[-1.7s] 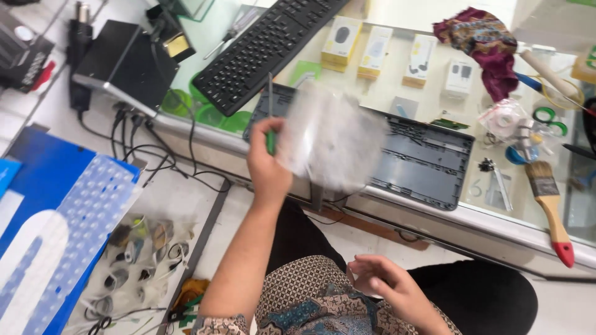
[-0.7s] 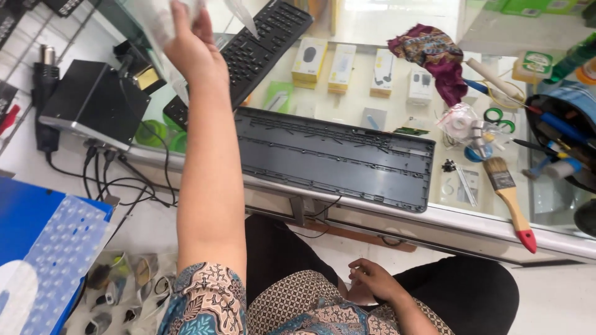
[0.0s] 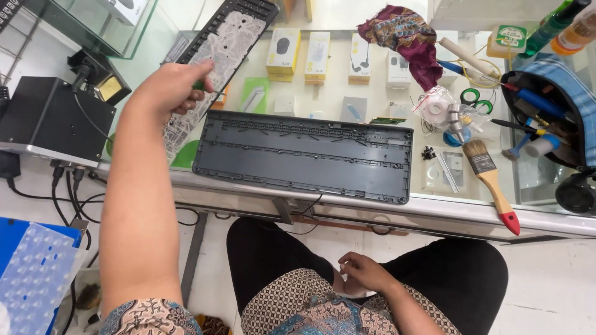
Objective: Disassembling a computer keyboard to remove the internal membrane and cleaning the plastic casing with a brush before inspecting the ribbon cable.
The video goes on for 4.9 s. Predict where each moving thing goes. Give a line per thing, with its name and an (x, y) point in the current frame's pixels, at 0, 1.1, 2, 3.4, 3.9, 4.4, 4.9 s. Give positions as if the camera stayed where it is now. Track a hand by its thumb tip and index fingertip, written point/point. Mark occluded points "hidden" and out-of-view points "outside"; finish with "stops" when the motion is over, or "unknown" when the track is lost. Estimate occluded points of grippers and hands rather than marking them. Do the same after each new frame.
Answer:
translucent keyboard membrane sheet: (212, 74) (198, 60) (190, 81) stops
green-handled screwdriver: (198, 86) hidden (335, 88) stops
wooden paintbrush with red tip: (491, 185) (491, 185) (491, 185) (453, 232) (292, 232) (262, 209) (263, 213)
left hand: (211, 63)/(208, 92) (196, 94)/(185, 100) (333, 84)/(337, 63) (365, 277)/(376, 259) (299, 237)/(296, 224) (270, 205)/(270, 198) (272, 211)/(271, 203)
right hand: (342, 265)/(339, 264) (343, 266)/(341, 264) (344, 262)/(343, 259) (454, 242)/(444, 244) (385, 217)/(383, 193) (374, 207)/(374, 164) (371, 210)/(375, 165)

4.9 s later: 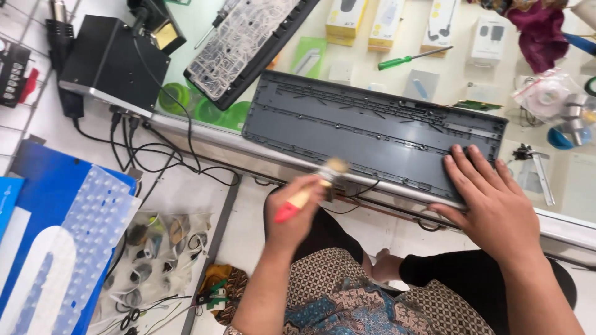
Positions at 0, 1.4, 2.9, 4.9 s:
wooden paintbrush with red tip: (310, 191) (362, 205) (439, 192) (265, 123)
left hand: (321, 191)/(321, 181) (374, 195)/(376, 193) (462, 198)/(464, 200) (276, 114)/(280, 99)
right hand: (432, 207)/(448, 158) (430, 204)/(448, 155) (503, 205)/(533, 137) (500, 186)/(507, 161)

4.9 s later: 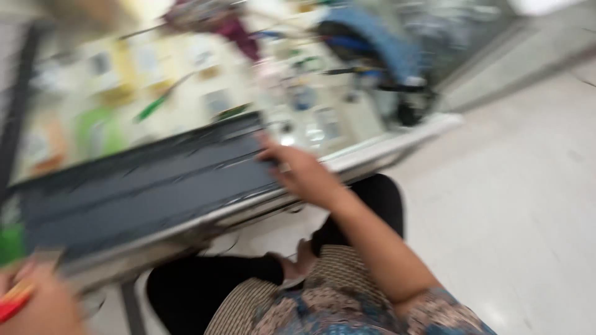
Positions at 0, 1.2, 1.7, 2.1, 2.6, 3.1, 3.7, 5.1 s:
wooden paintbrush with red tip: (28, 284) (232, 171) (266, 179) (228, 189) (311, 168) (289, 181) (293, 177) (296, 178)
left hand: (32, 268)/(20, 252) (246, 168)/(242, 175) (278, 169)/(261, 178) (250, 170)/(234, 186) (195, 209)/(189, 195) (187, 219)/(189, 201) stops
right hand: (270, 175)/(257, 158) (273, 201)/(271, 201) (272, 199)/(274, 202) (280, 208)/(286, 195) (301, 168)/(296, 165) (266, 183)/(260, 180) (275, 173)/(274, 171) (282, 179)/(285, 177)

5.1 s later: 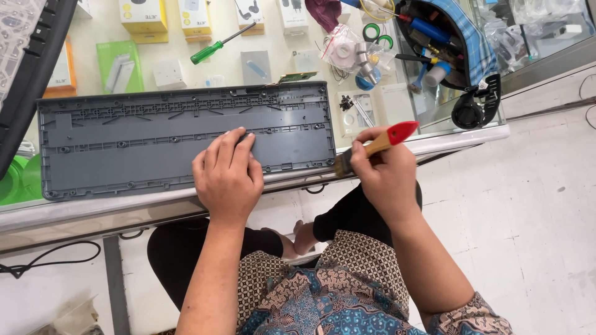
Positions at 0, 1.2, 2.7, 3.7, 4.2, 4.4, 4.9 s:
wooden paintbrush with red tip: (374, 147) (373, 147) (373, 107) (363, 123) (383, 91) (364, 100) (368, 81)
right hand: (359, 144)/(363, 143) (357, 132)/(366, 142) (355, 104)/(365, 112) (349, 114)/(354, 123) (362, 79)/(367, 91) (351, 88)/(355, 101) (344, 78)/(353, 87)

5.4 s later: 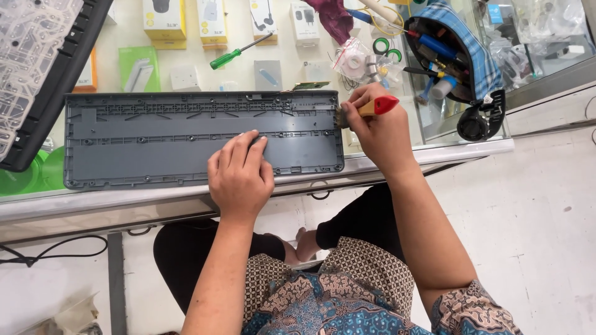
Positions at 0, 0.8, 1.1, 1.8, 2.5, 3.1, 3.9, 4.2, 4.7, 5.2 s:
wooden paintbrush with red tip: (365, 110) (379, 101) (369, 126) (350, 118) (364, 147) (335, 173) (189, 111) (63, 122) (129, 128) (181, 122)
left hand: (258, 158)/(265, 141) (257, 158)/(264, 141) (256, 158)/(264, 141) (258, 158)/(265, 141) (260, 158)/(265, 142) (328, 196)/(325, 169) (201, 116)/(206, 102) (86, 118)/(84, 96) (133, 127)/(145, 103) (180, 119)/(190, 95)
right hand: (344, 100)/(355, 108) (356, 97)/(362, 107) (352, 119)/(356, 128) (330, 125)/(329, 119) (340, 156)/(338, 151) (326, 187)/(327, 174) (324, 151)/(324, 137) stops

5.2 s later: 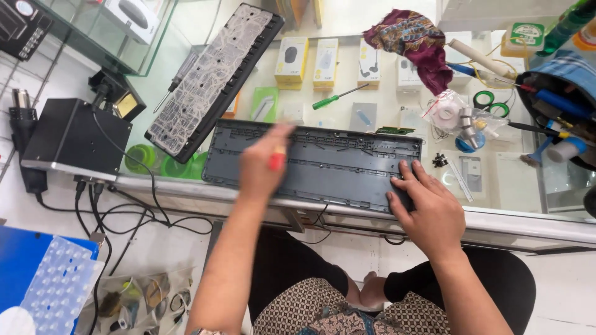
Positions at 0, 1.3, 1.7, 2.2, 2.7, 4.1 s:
wooden paintbrush with red tip: (280, 149) (275, 144) (383, 174) (380, 154) (392, 153) (291, 196)
left hand: (280, 147)/(291, 130) (271, 143)/(276, 125) (383, 179)/(398, 154) (383, 156)/(394, 145) (397, 159)/(413, 145) (296, 193)/(301, 175)
right hand: (390, 192)/(394, 182) (391, 192)/(395, 180) (392, 192)/(398, 181) (393, 191)/(397, 181) (396, 192)/(402, 181) (411, 193)/(426, 155)

